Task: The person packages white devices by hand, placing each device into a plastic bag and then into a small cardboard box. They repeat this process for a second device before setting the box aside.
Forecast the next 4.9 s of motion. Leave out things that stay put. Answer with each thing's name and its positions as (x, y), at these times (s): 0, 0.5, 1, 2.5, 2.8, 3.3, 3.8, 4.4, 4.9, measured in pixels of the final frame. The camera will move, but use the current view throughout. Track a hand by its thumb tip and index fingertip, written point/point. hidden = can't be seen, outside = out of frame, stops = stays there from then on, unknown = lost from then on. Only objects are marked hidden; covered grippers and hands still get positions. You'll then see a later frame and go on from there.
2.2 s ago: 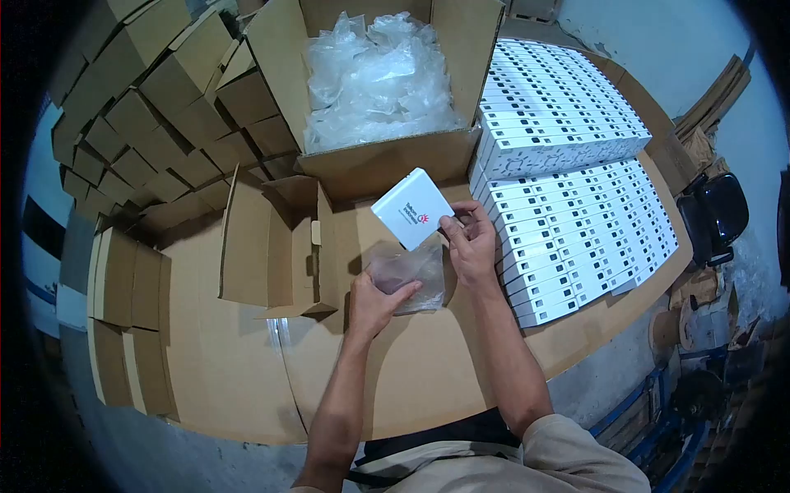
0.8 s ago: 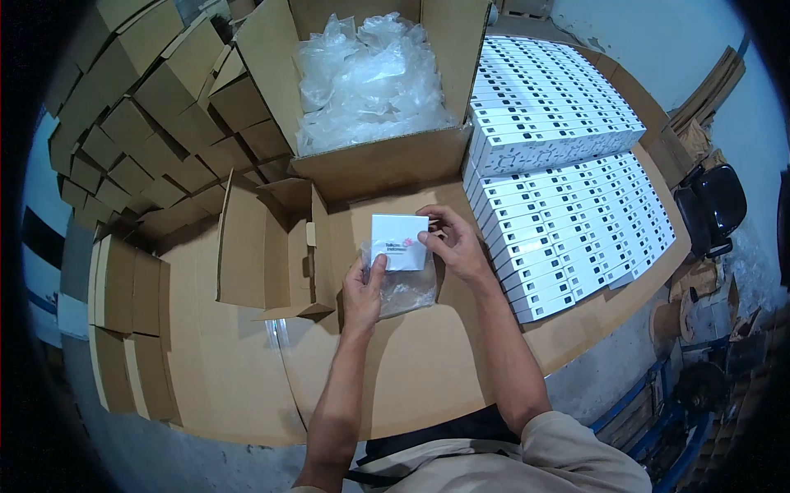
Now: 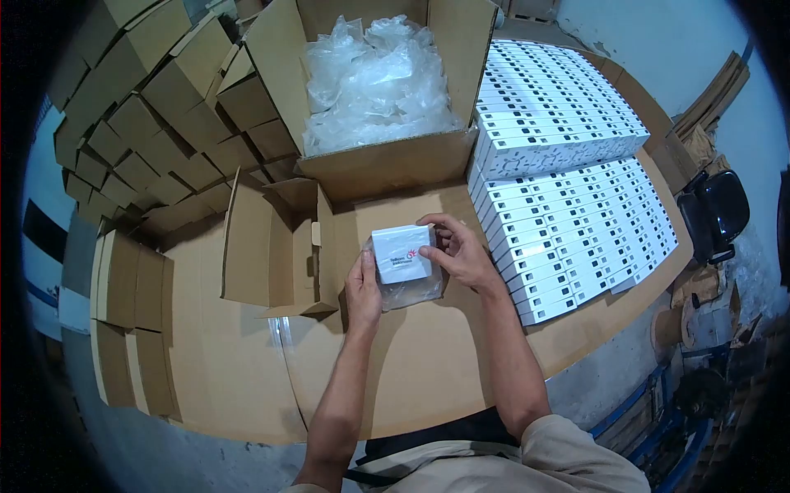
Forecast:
white square device with logo: (402, 254) (403, 273) (403, 259) (403, 259) (404, 259) (408, 255) (406, 258) (406, 255) (317, 196)
clear plastic bag: (409, 276) (403, 269) (403, 254) (400, 253) (401, 255) (406, 255) (405, 258) (403, 255) (313, 197)
left hand: (364, 252)/(379, 243) (361, 250)/(377, 235) (359, 244)/(375, 227) (381, 244)/(371, 242) (382, 243)/(369, 239) (403, 263)/(400, 252) (399, 259)/(388, 242) (398, 271)/(366, 237) (395, 337)/(374, 304)
right hand: (420, 252)/(420, 223) (423, 251)/(422, 248) (423, 242)/(424, 227) (422, 261)/(410, 243) (419, 259)/(413, 238) (421, 257)/(418, 240) (422, 255)/(417, 234) (426, 254)/(422, 237) (350, 205)/(345, 186)

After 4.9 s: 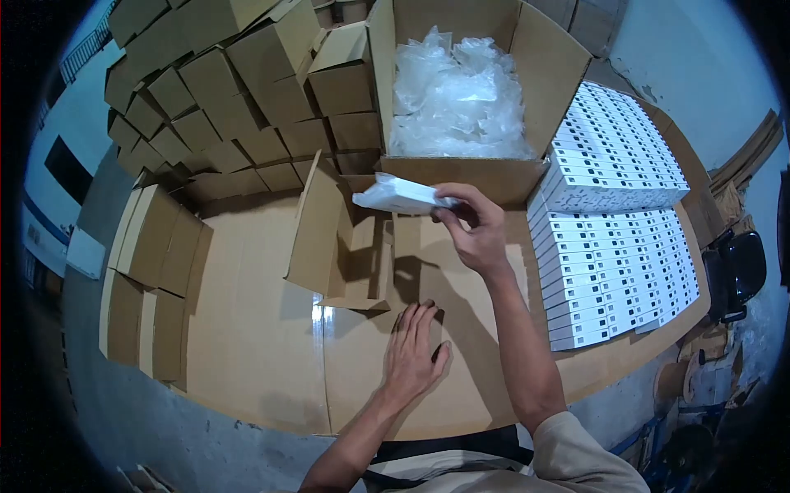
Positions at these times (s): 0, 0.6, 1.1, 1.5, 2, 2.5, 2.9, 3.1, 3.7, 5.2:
white square device with logo: (407, 197) (368, 179) (367, 190) (368, 197) stops
clear plastic bag: (401, 197) (367, 180) (365, 188) stops
white square device with logo: (647, 328) (647, 328) (647, 328) (647, 328) (647, 328) (647, 328) (647, 328) (647, 328) (652, 334) (483, 253)
left hand: (445, 344)/(432, 310) (445, 345)/(433, 310) (446, 344)/(436, 311) (446, 343)/(437, 311) (456, 320)/(444, 286) (458, 259)/(450, 236) (460, 246)/(451, 224) (465, 246)/(454, 224) (469, 247)/(458, 225) (446, 233)/(447, 225)
right hand: (437, 212)/(438, 193) (395, 182)/(390, 169) (386, 189)/(378, 180) (394, 198)/(387, 192) (442, 254)/(425, 209) (578, 322)/(592, 281) (654, 337)/(674, 309) (656, 348)/(674, 320) (657, 353)/(668, 337) (488, 263)/(498, 246)

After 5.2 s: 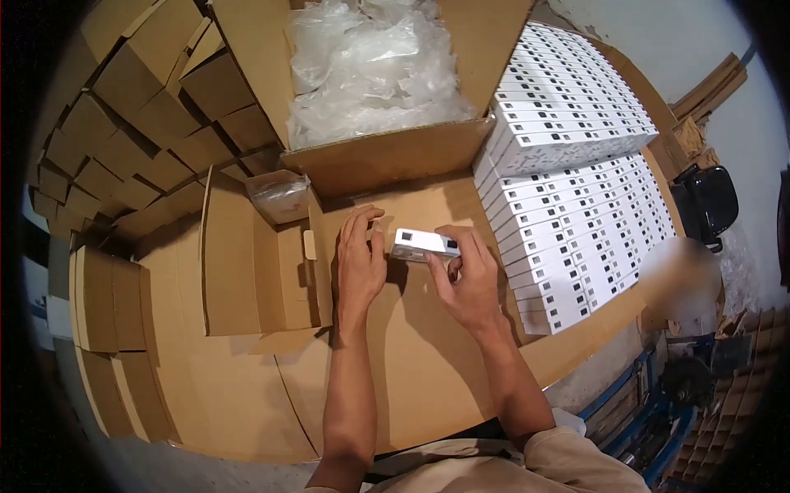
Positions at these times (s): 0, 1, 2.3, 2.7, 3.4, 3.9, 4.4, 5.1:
white square device with logo: (426, 245) (400, 212) (405, 217) stops
clear plastic bag: hidden hidden hidden hidden (326, 36) (397, 199) (417, 297) (412, 289)
left hand: (378, 227)/(378, 215) (378, 229)/(371, 211) (369, 224)/(359, 196) (343, 108)/(335, 87) (306, 36)/(315, 39) (343, 183)/(357, 158) (386, 270)/(397, 269) (376, 268)/(379, 263)
right hand: (433, 258)/(441, 236) (430, 223)/(439, 203) (444, 225)/(450, 196) (444, 224)/(450, 199) (446, 226)/(452, 201) (454, 237)/(458, 217) (444, 277)/(436, 273) (462, 259)/(462, 243)

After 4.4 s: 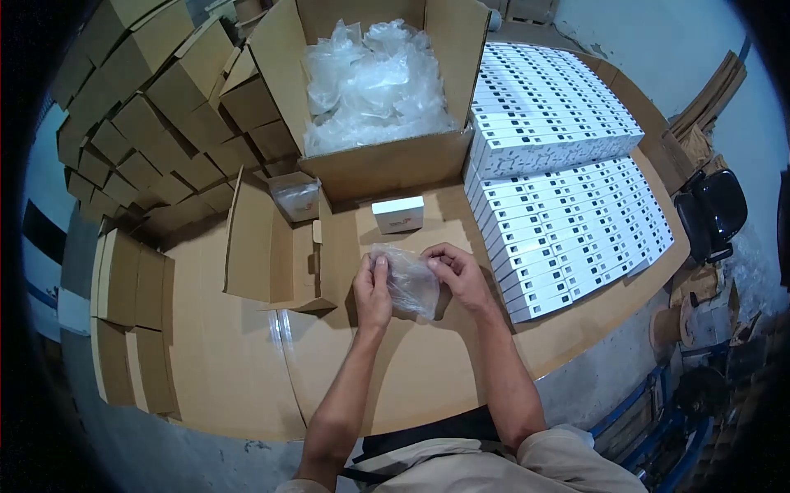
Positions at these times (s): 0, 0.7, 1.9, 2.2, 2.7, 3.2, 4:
clear plastic bag: (406, 280) (401, 271) (415, 266) (420, 261) (428, 259) (397, 278) (408, 286)
left hand: (379, 256)/(390, 256) (371, 253)/(375, 250) (387, 256)/(389, 257) (416, 270)/(409, 261) (393, 268)/(385, 251) (359, 250)/(371, 256) (414, 271)/(394, 256)
right hand: (428, 261)/(423, 260) (442, 244)/(444, 233) (450, 243)/(446, 240) (454, 242)/(452, 240) (462, 240)/(461, 239) (423, 257)/(425, 255) (436, 246)/(435, 246)

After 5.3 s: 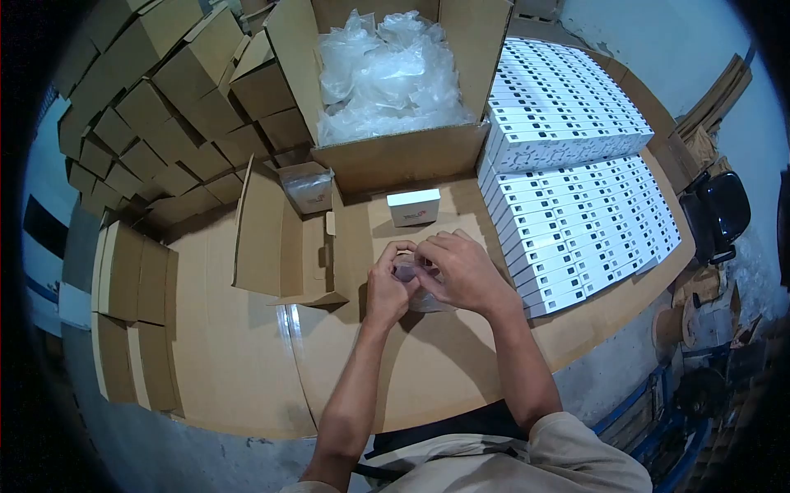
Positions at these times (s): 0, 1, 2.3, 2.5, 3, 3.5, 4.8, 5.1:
white square device with logo: (413, 207) (413, 207) (425, 194) (437, 187) (425, 212) (425, 224) (416, 244) (417, 262)
clear plastic bag: (417, 283) (414, 276) (418, 264) (417, 265) (418, 268) (419, 270) (420, 273) (419, 264)
left hand: (426, 273)/(416, 250) (422, 271)/(409, 254) (423, 268)/(403, 252) (424, 268)/(405, 251) (423, 268)/(405, 253) (424, 269)/(405, 252) (375, 240)/(390, 233) (378, 237)/(392, 221)
right hand: (420, 274)/(423, 262) (416, 267)/(418, 254) (448, 204)/(457, 187) (462, 204)/(473, 193) (455, 214)/(462, 206) (452, 217)/(460, 207) (430, 247)/(430, 213) (434, 243)/(433, 238)

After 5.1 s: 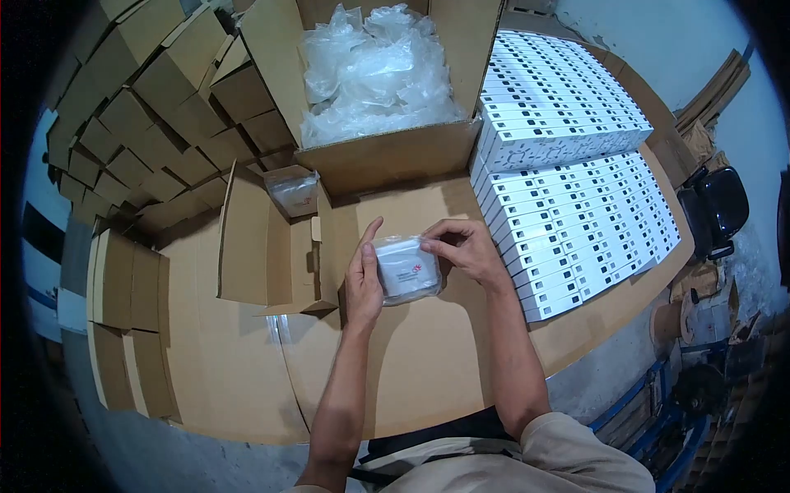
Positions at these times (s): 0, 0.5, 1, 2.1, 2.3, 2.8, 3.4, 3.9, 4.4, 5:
white square device with logo: (406, 267) (402, 263) (406, 255) (403, 255) (402, 255) (404, 252) (403, 252) (407, 249) (412, 249) (404, 247)
clear plastic bag: (409, 270) (401, 259) (401, 252) (399, 251) (398, 251) (399, 247) (398, 248) (405, 248) (410, 249) (399, 247)
left hand: (365, 242)/(380, 225) (358, 248)/(374, 223) (382, 246)/(372, 224) (372, 244)/(377, 249) (372, 243)/(377, 250) (372, 240)/(361, 241) (372, 240)/(358, 234) (392, 257)/(387, 245) (396, 255)/(391, 244) (398, 264)/(359, 232)
right hand: (424, 248)/(423, 242) (425, 246)/(422, 240) (425, 234)/(418, 204) (421, 246)/(414, 236) (421, 245)/(416, 239) (421, 238)/(422, 221) (419, 255)/(411, 235) (420, 252)/(416, 235) (422, 254)/(417, 234) (424, 246)/(421, 227)

